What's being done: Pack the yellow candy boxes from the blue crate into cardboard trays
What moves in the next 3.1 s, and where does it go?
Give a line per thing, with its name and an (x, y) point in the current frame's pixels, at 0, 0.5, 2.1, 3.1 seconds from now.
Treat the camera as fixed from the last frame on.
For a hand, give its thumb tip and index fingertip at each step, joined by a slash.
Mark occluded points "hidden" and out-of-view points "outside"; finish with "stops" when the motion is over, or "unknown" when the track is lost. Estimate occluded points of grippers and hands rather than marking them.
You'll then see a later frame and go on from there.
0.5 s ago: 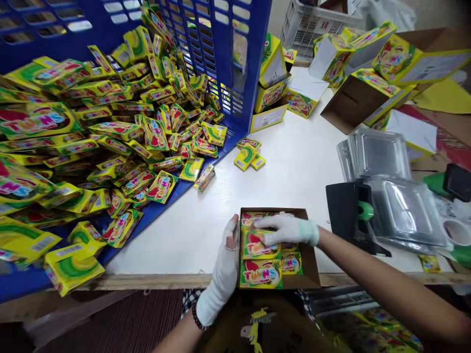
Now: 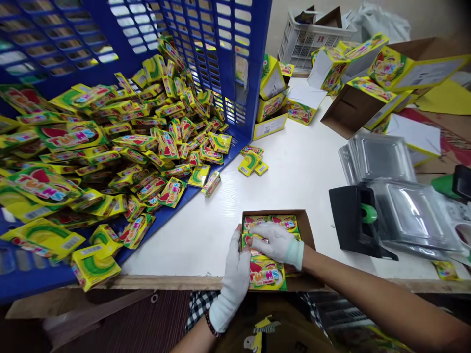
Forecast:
yellow candy box: (211, 183) (225, 186) (251, 222) (254, 223)
left hand: (246, 248)/(239, 230) (218, 190)/(218, 182) (270, 274)/(273, 247) unknown
right hand: (248, 241)/(248, 237) (264, 213)/(259, 196) (261, 239)/(252, 230) (271, 257)/(273, 240)

